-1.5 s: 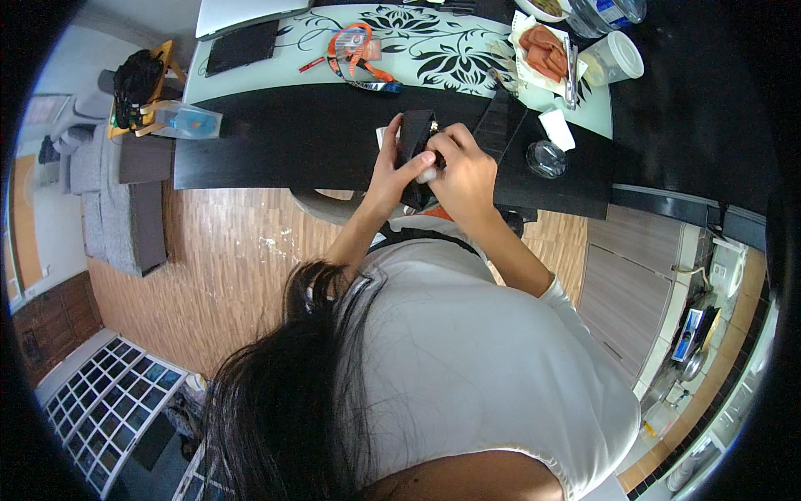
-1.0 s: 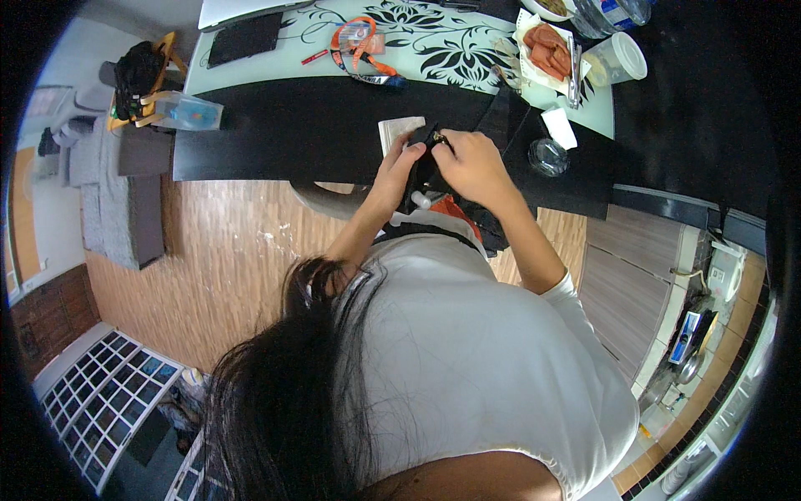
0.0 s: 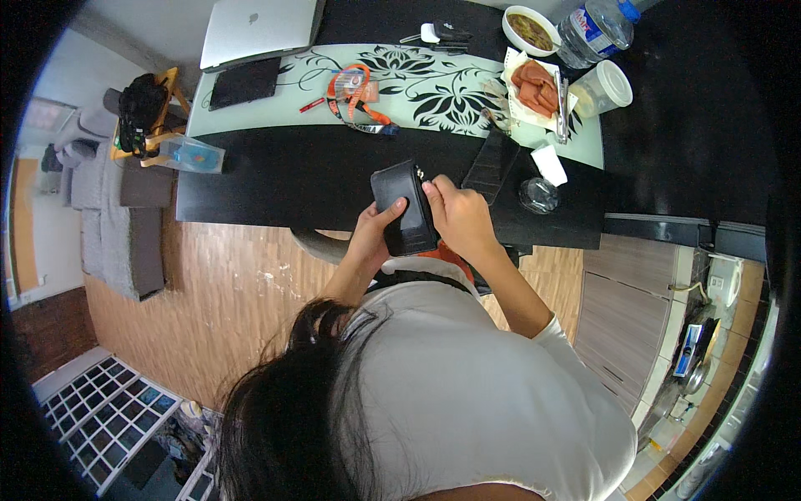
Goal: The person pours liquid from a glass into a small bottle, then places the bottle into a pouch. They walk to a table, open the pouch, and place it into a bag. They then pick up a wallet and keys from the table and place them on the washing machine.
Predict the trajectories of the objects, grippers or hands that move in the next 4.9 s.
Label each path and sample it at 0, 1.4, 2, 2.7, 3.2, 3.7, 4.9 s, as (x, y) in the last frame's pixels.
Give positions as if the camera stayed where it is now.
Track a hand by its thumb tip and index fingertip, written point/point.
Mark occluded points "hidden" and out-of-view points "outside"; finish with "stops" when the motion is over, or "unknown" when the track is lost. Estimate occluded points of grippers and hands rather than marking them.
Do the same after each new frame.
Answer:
black zip wallet: (404, 208) (327, 170) stops
folded white tissue: (548, 164) (548, 164) (548, 164) (548, 166) (556, 173) (506, 178) (506, 223)
beige cord: (498, 100) (498, 100) (498, 100) (496, 110) (465, 109) (457, 114) (457, 114)
black charger with cable: (451, 35) (451, 35) (443, 55) (397, 88) stops
left hand: (400, 198)/(405, 193) (423, 89)/(411, 31) (426, 71)/(451, 45) (471, 98)/(494, 84) (436, 117)/(435, 97) (484, 188)/(480, 177) (484, 187)/(499, 192)
right hand: (427, 187)/(439, 196) (475, 251)/(484, 236) (495, 272)/(504, 267) (551, 183)/(561, 183) (554, 178)/(560, 179) (511, 187)/(513, 182) (501, 253)/(501, 252)

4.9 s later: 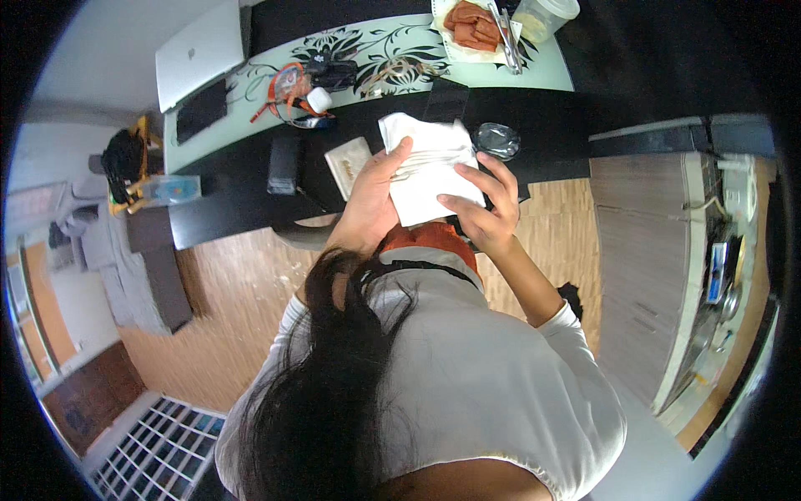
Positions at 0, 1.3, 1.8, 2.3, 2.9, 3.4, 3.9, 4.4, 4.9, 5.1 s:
black zip wallet: (284, 164) (284, 164) (284, 164) (284, 164) (284, 164) (284, 164) (276, 184) (268, 208) (260, 234) (281, 283)
cream wallet with strap: (349, 165) (349, 165) (349, 165) (349, 165) (349, 165) (352, 165) (281, 165) (300, 174) (266, 263) (297, 306)
folded white tissue: (429, 167) (502, 340) (517, 334) (514, 258) (526, 137) stops
bunch of keys: (434, 75) (434, 75) (434, 75) (434, 75) (434, 75) (435, 92) (460, 67) (403, 76) (384, 87) (366, 102)
beige cord: (390, 75) (390, 75) (390, 75) (390, 75) (390, 75) (390, 75) (390, 75) (378, 79) (366, 95) (344, 106)
black smartphone: (446, 103) (446, 103) (446, 103) (446, 103) (437, 134) (407, 138) stops
left hand: (405, 137)/(432, 138) (497, 357)/(513, 339) (506, 485)/(541, 471) (476, 208)/(483, 188) (427, 167)/(422, 118) (383, 179)/(326, 164) (301, 169)/(262, 163) (309, 172)/(278, 169) (249, 287)/(251, 227) (280, 327)/(271, 277)
right hand: (451, 199)/(445, 198) (499, 361)/(506, 350) (498, 352)/(498, 337) (516, 257)/(508, 242) (528, 133)/(533, 125) (432, 101)/(436, 87) (452, 66)/(452, 61) (408, 83)/(401, 71) (388, 90)/(389, 81) (365, 105)/(364, 95)

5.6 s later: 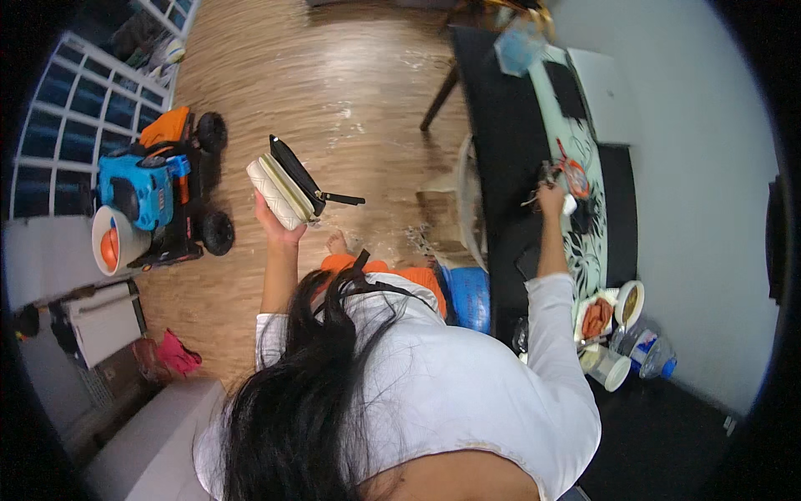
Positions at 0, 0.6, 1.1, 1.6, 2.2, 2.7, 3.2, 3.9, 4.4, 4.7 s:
black zip wallet: (298, 173) (228, 292) hidden hidden hidden hidden hidden hidden hidden hidden
cream wallet with strap: (278, 192) (223, 308) (325, 365) (243, 395) (161, 385) (132, 404) (88, 384) (67, 341) (62, 339) (61, 340)
orange and black ID lanyard: (568, 175) (398, 45) (94, 282) (86, 382) (73, 393) (61, 390) hidden (54, 323) (52, 322) (51, 328)
bunch of keys: (539, 192) outside (97, 243) (85, 358) (73, 379) (57, 379) hidden (56, 318) (58, 322) (56, 327)
beige cord: (547, 178) (452, 21) (105, 257) (87, 361) (76, 382) (61, 385) hidden (59, 325) (62, 332) (61, 333)
left hand: (248, 189)/(277, 164) (217, 304)/(227, 299) (309, 362)/(317, 357) (239, 392)/(245, 387) (159, 387)/(164, 382) (129, 403)/(133, 399) (87, 383)/(90, 379) (65, 337)/(68, 332) (63, 338)/(60, 334) (63, 343)/(60, 339)
right hand: (542, 181)/(548, 182) outside (99, 251)/(104, 247) (88, 360)/(90, 357) (76, 384)/(78, 381) (60, 381)/(60, 380) unknown

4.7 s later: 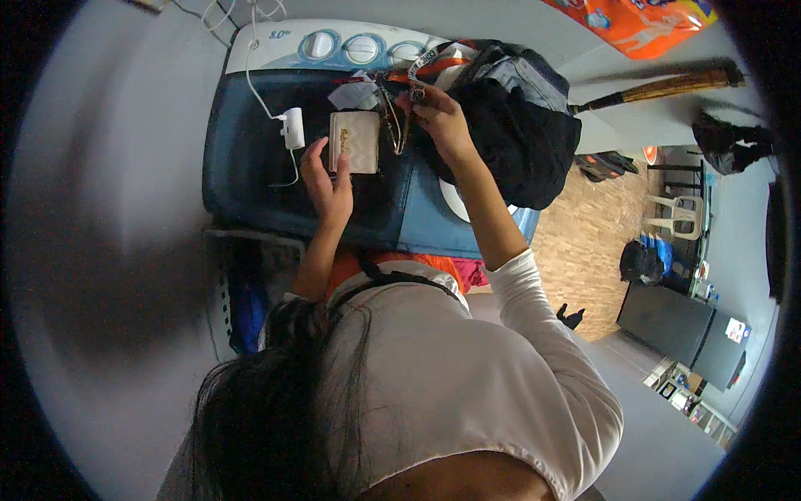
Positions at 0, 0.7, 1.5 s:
left hand: (344, 156)/(326, 141) (532, 234)/(536, 221) (626, 242)/(629, 240)
right hand: (414, 102)/(410, 83) (539, 228)/(537, 219) (539, 313)/(535, 317)

